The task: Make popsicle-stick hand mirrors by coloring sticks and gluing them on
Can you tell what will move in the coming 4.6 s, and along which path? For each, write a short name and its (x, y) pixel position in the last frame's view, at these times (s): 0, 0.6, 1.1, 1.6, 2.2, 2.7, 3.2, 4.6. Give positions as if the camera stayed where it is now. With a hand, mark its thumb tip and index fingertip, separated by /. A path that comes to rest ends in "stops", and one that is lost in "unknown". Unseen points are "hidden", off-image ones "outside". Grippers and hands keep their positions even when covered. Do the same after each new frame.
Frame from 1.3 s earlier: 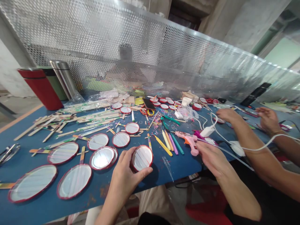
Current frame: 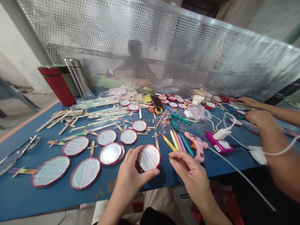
round red-rimmed mirror: (149, 158) (155, 164) (159, 166) (158, 158) (157, 154) (157, 150) (156, 148) (156, 138)
colored popsicle stick with crosspiece: (157, 141) (157, 141) (157, 141) (157, 141) (157, 141) (157, 141) (157, 141) (158, 150)
left hand: (157, 166)/(145, 147) (159, 176)/(152, 150) (162, 180)/(156, 150) (152, 168)/(152, 157) (151, 162)/(151, 160) (148, 161)/(149, 151) (151, 164)/(158, 160) (150, 165)/(160, 159)
right hand: (173, 159)/(170, 158) (168, 170)/(160, 167) (167, 160)/(167, 158) (167, 153)/(165, 156) (167, 162)/(163, 163) (174, 154)/(168, 151) (167, 147)/(167, 154) (162, 143)/(164, 147)

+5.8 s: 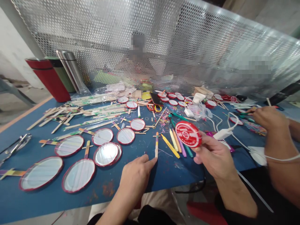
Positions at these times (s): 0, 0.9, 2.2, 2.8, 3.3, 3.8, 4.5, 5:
round red-rimmed mirror: (188, 134) (166, 149) (159, 159) (156, 168) (158, 156) (157, 154) stops
colored popsicle stick with crosspiece: (157, 146) (157, 145) (157, 138) stops
left hand: (147, 164)/(156, 160) (148, 164)/(156, 159) (147, 164)/(146, 173) (159, 185)/(148, 155) (154, 168)/(148, 152) (151, 165)/(147, 150) (150, 165)/(146, 149) (149, 166)/(147, 151)
right hand: (194, 146)/(192, 144) (174, 160)/(169, 162) (169, 175)/(160, 169) (168, 182)/(160, 178) (168, 169)/(160, 165) (167, 165)/(159, 162) (165, 166)/(158, 163) (164, 165)/(158, 166)

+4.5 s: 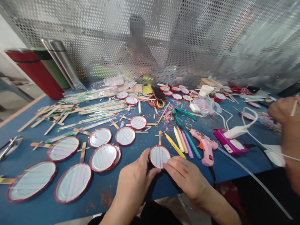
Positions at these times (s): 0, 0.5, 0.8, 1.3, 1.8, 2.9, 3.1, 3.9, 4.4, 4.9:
left hand: (152, 167)/(148, 150) (151, 168)/(149, 151) (152, 170)/(147, 148) (147, 163)/(140, 150) (149, 165)/(141, 150) (161, 172)/(157, 186) (159, 165)/(158, 177) (162, 174)/(160, 182) (160, 176)/(158, 184) (153, 171)/(154, 178)
right hand: (169, 171)/(161, 167) (169, 170)/(162, 169) (168, 167)/(165, 161) (150, 163)/(159, 146) (150, 161)/(157, 147) (168, 128)/(166, 120) (166, 126)/(164, 118) (165, 174)/(167, 176) (169, 167)/(167, 172) (167, 180)/(165, 180)

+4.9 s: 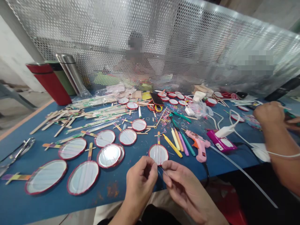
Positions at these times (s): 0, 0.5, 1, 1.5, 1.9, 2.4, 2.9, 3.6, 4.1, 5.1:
colored popsicle stick with crosspiece: (159, 138) (159, 138) (159, 138) (159, 138) (159, 138) (159, 138) (159, 138) (158, 138) (152, 136) (155, 133)
small pink rubber band: (161, 167) (165, 171) (175, 179) (178, 163) hidden hidden hidden hidden hidden hidden
left hand: (153, 165)/(155, 172) (157, 170)/(158, 178) (159, 167)/(158, 174) (145, 157)/(149, 155) (151, 160)/(151, 153) (153, 161)/(156, 150) (152, 159)/(153, 148) (150, 160)/(152, 147) (151, 159)/(151, 146) (149, 157)/(145, 145)
right hand: (165, 170)/(163, 171) (172, 174)/(165, 177) (175, 180)/(162, 172) (175, 162)/(169, 159) (158, 166)/(161, 143) (158, 161)/(158, 144) (157, 162)/(158, 144) (158, 164)/(162, 143) (157, 159)/(161, 142) (157, 157)/(161, 134)

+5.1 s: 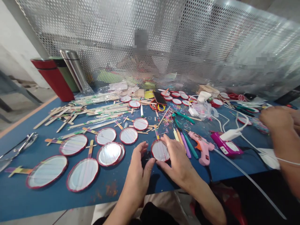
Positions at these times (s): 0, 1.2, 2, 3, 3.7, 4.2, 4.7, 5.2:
round red-rimmed mirror: (161, 151) (154, 174) (164, 183) (162, 180) (159, 179) (159, 178) (163, 188) (161, 186)
colored popsicle stick with crosspiece: (157, 133) (144, 146) (155, 155) (152, 152) (151, 152) (151, 152) (154, 157) (149, 154)
small pink rubber band: hidden hidden hidden (164, 162) (166, 155) (173, 153) hidden hidden
left hand: (150, 157)/(146, 144) (154, 160)/(153, 161) (162, 174)/(162, 174) (157, 168)/(157, 172) (155, 168)/(154, 173) (155, 167)/(154, 171) (160, 173)/(158, 177) (158, 172)/(156, 176)
right hand: (158, 157)/(163, 135) (156, 181)/(152, 163) (170, 160)/(174, 172) (167, 155)/(165, 159) (172, 145)/(178, 155) (197, 136)/(196, 142) (171, 155)/(167, 165) (159, 161)/(161, 167)

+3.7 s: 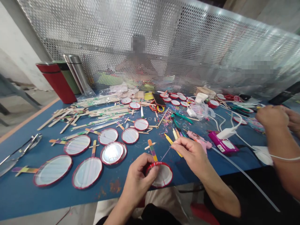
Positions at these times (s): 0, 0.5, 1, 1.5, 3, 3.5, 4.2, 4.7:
round red-rimmed mirror: (161, 174) (160, 174) (164, 182) (163, 180) (154, 174) (155, 176) (153, 173) (152, 173)
colored popsicle stick with crosspiece: (152, 151) (152, 150) (155, 154) (151, 151) (151, 147) (151, 148) (145, 146) (145, 146)
small pink rubber band: (166, 153) (173, 151) hidden hidden (163, 182) (168, 181) (162, 184) (161, 185)
left hand: (157, 165)/(156, 169) (156, 164)/(156, 168) (161, 169)/(160, 173) (159, 167)/(157, 172) (153, 162)/(153, 166) (154, 162)/(153, 166) (151, 160)/(148, 163) (151, 159)/(148, 163)
right hand: (172, 143)/(178, 152) (195, 134)/(194, 140) (171, 152)/(168, 161) (160, 157)/(162, 164) (167, 183)/(162, 186) (172, 181)/(168, 190) (164, 190)/(162, 195) (162, 187)/(160, 195)

